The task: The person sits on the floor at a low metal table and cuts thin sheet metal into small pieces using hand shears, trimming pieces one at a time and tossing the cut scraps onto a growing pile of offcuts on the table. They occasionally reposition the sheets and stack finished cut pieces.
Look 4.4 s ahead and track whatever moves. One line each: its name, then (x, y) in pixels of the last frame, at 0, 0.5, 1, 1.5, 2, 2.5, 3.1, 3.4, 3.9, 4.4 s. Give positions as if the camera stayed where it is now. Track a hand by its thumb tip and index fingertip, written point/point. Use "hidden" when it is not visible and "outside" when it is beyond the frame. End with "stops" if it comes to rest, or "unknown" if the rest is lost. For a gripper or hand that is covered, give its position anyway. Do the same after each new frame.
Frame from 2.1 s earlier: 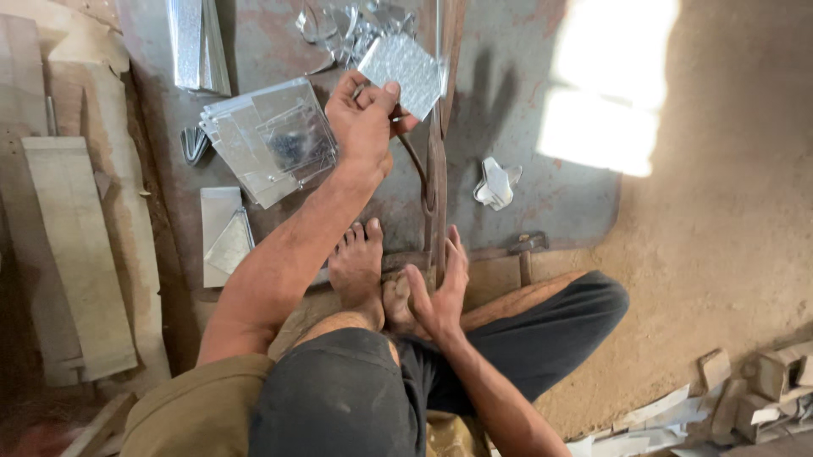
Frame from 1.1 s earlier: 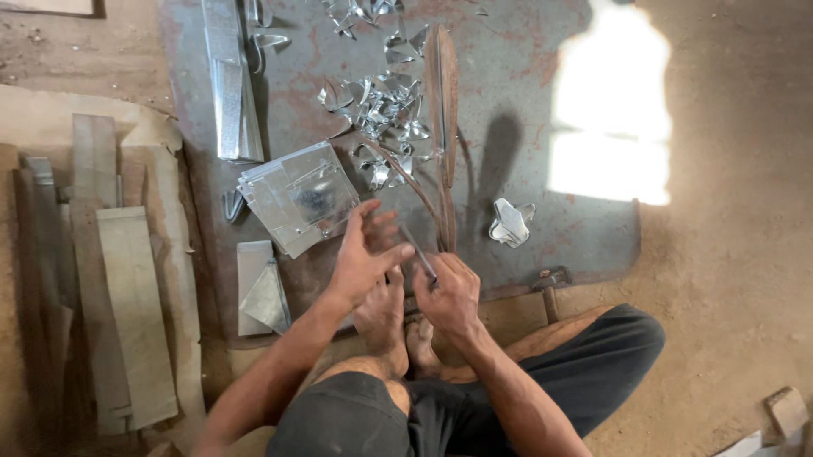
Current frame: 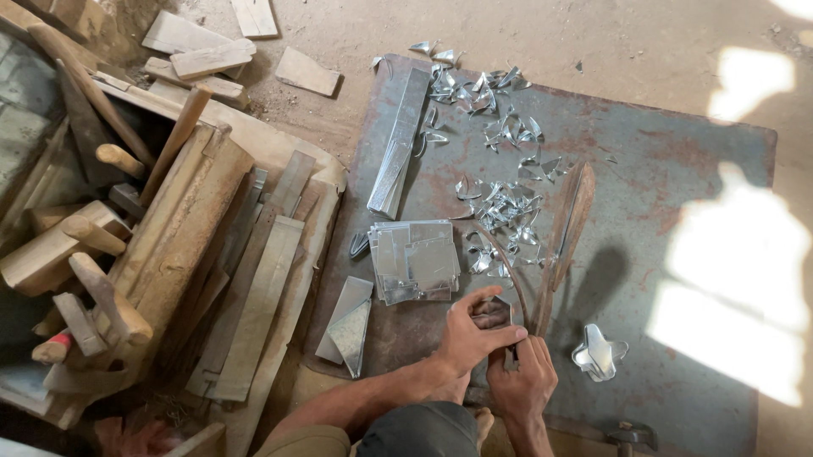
small shiny sheet metal piece: (503, 320) (506, 317) (513, 317) (509, 365) (503, 362) (500, 361) (474, 345) (468, 344) (468, 348) (483, 365)
left hand: (517, 332)/(501, 295) (523, 328)/(506, 295) (528, 332)/(513, 292) (515, 372)/(530, 322) (515, 372)/(529, 321) (508, 369)/(524, 314) (479, 344)/(498, 309) (474, 325)/(488, 301) (469, 326)/(481, 309) (479, 368)/(498, 319)
right hand: (503, 341)/(510, 343) (508, 339)/(514, 345) (503, 341)/(519, 337) (475, 389)/(512, 324) (474, 387)/(511, 323) (472, 389)/(501, 325) (480, 382)/(492, 346) (477, 372)/(487, 347) (474, 380)/(488, 347) (470, 401)/(497, 347)

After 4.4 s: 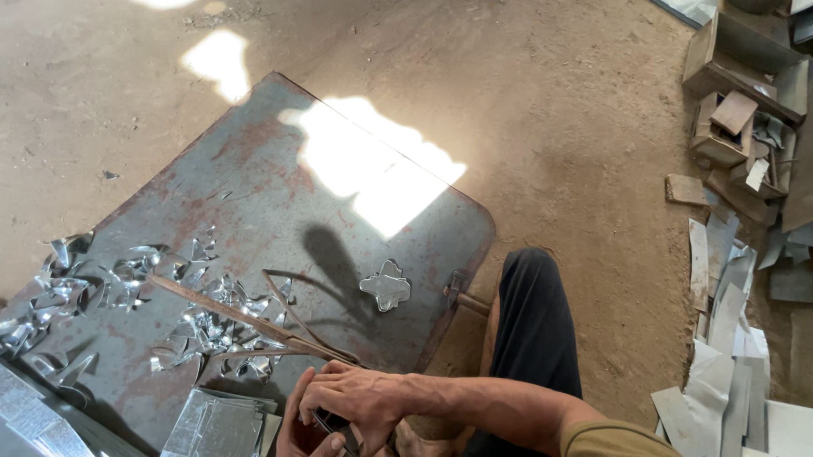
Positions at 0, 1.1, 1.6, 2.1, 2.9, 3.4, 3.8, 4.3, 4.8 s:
large rusty hand shears: (282, 338) (282, 338) (282, 338) (290, 324) (307, 314) (308, 308) (310, 314) (311, 310) (272, 327)
small shiny sheet metal piece: (333, 428) (289, 346) (238, 320) (216, 288) (228, 293) (226, 296) (241, 303) (221, 296) (351, 373)
left hand: (340, 427)/(313, 375) (286, 364)/(273, 344) (227, 340)/(210, 327) (216, 300)/(200, 286) (227, 304)/(206, 293) (225, 308)/(205, 298) (241, 316)/(222, 308) (214, 309)/(194, 302) (333, 403)/(323, 361)
right hand: outside/(308, 420) (303, 356)/(314, 361) (342, 365)/(338, 334) (395, 409)/(393, 413) (389, 398)/(381, 362) (396, 390)/(385, 362) (394, 395)/(381, 362) (401, 393)/(390, 368) (364, 377)/(354, 367)

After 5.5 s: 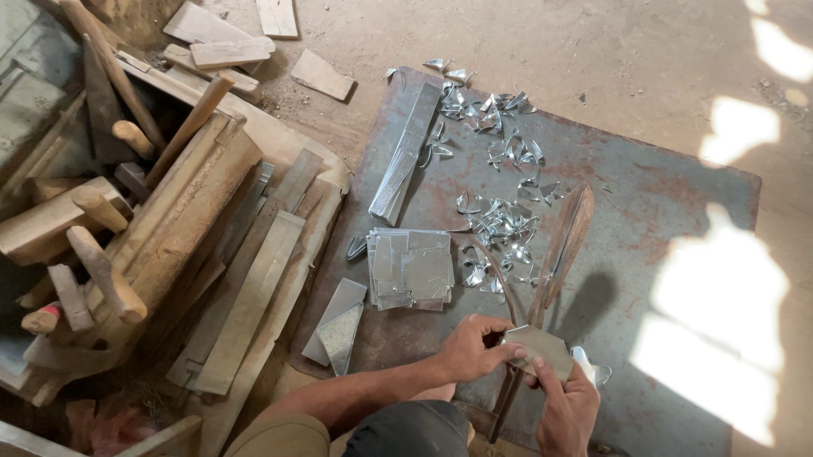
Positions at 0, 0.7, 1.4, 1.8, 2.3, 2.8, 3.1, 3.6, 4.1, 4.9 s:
small shiny sheet metal piece: (539, 350) (550, 228) (558, 249) (559, 249) (560, 248) (558, 253) (536, 191) (466, 363) (494, 348) (497, 385)
left hand: (519, 351)/(515, 347) (543, 225)/(540, 230) (551, 246)/(526, 254) (553, 247)/(537, 254) (553, 247)/(536, 255) (550, 249)/(536, 258) (518, 203)/(509, 212) (455, 360)/(446, 358) (474, 339)/(469, 341) (484, 386)/(516, 375)
right hand: (541, 362)/(539, 349) (490, 446)/(477, 433) (487, 438)/(474, 426) (480, 434)/(490, 411) (490, 426)/(493, 410) (483, 424)/(491, 419) (503, 418)/(558, 393) (467, 376)/(463, 363) (486, 365)/(490, 349) (479, 374)/(484, 381)

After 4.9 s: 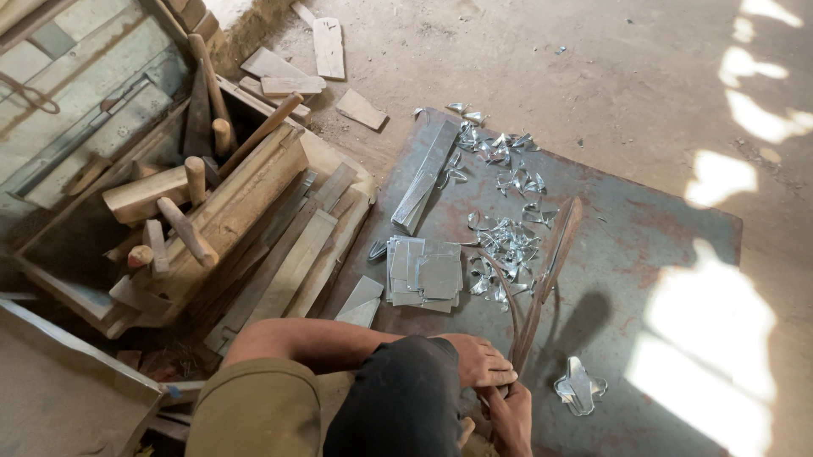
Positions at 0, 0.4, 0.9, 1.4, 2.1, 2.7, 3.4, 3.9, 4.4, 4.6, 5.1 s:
large rusty hand shears: (542, 294) (542, 294) (542, 294) (542, 294) (542, 294) (540, 312) (539, 318) (537, 333) (538, 327) (539, 322) (540, 315)
small shiny sheet metal piece: (498, 388) (491, 344) (491, 371) (528, 332) (512, 342) (548, 260) (552, 260) (552, 261) (553, 259) (558, 259) (560, 261)
left hand: (485, 386)/(516, 378) (483, 368)/(495, 340) (485, 380)/(498, 354) (512, 334)/(528, 299) (501, 333)/(521, 323) (539, 253)/(548, 241) (543, 253)/(552, 239) (544, 255)/(556, 242) (545, 253)/(554, 242) (558, 245)/(553, 252) (565, 246)/(557, 253)
right hand: (481, 379)/(485, 387) (472, 385)/(519, 341) (464, 388)/(512, 341) (523, 354)/(526, 352) (517, 360)/(536, 327) (477, 436)/(473, 426) (483, 429)/(484, 413) (488, 448)/(479, 430) (492, 446)/(483, 430) (494, 439)/(487, 424) (491, 431)/(485, 420)

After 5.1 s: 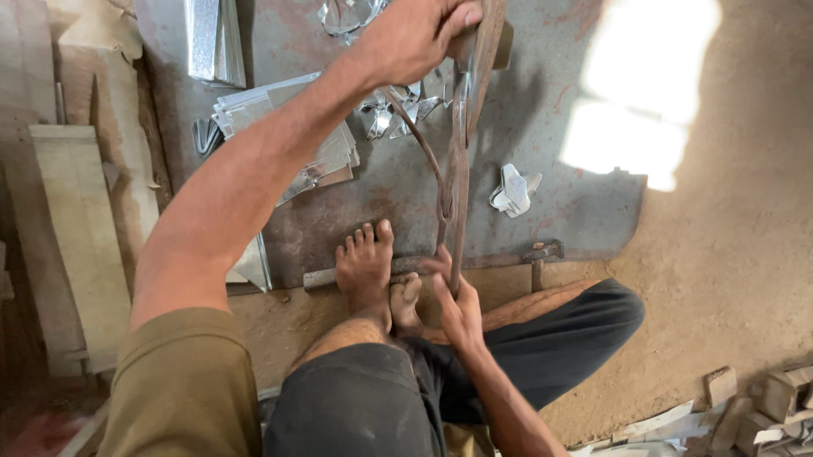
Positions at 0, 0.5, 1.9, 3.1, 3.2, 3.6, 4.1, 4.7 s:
small shiny sheet metal piece: (473, 42) (468, 61) (456, 64) (445, 186) (456, 179) (596, 162) (589, 154) (589, 154)
left hand: (477, 12)/(465, 25) (475, 29)/(456, 48) (430, 59)/(448, 79) (423, 181)/(424, 187) (429, 179)/(428, 172) (342, 159)/(333, 83) (328, 153)/(322, 86) (335, 161)/(319, 81)
right hand: (437, 278)/(428, 267) (431, 281)/(443, 252) (429, 246)/(437, 231) (447, 199)/(448, 192) (475, 186)/(477, 183) (613, 120)/(618, 117) (542, 194)/(547, 180) (487, 236)/(484, 226)

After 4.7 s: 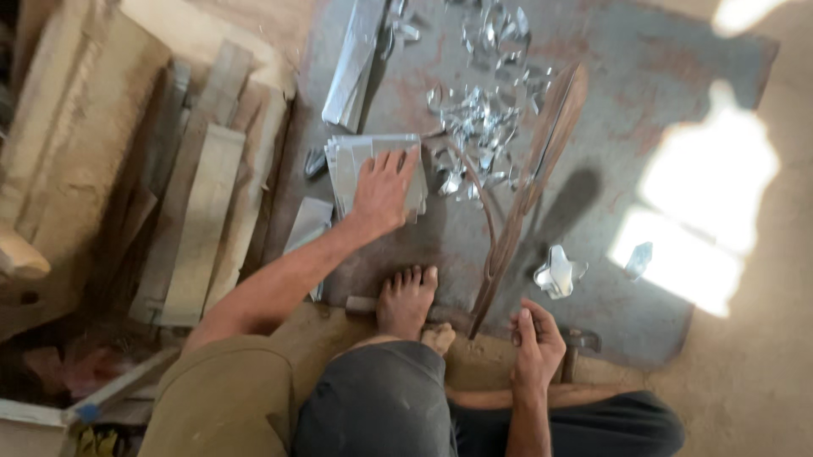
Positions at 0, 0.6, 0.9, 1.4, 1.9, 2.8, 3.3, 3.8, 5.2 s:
large rusty hand shears: (523, 197) (523, 197) (523, 197) (523, 197) (523, 197) (523, 197) (523, 197) (523, 197) (523, 215)
small shiny sheet metal piece: hidden (398, 179) (403, 182) (419, 203) (477, 308) (486, 308) (468, 283) (496, 251) (525, 152)
left hand: (406, 211)/(414, 146) (402, 201)/(410, 170) (413, 182)/(412, 168) (418, 224)/(423, 191) (473, 330)/(485, 308) (480, 334)/(508, 286) (473, 305)/(492, 278) (504, 281)/(504, 223) (497, 181)/(521, 115)
right hand: (525, 313)/(524, 303) (517, 314)/(516, 304) (517, 316)/(516, 306) (504, 318)/(515, 303) (444, 329)/(494, 279) (511, 314)/(485, 294) (449, 310)/(489, 252) (463, 290)/(520, 239) (464, 360)/(461, 362)

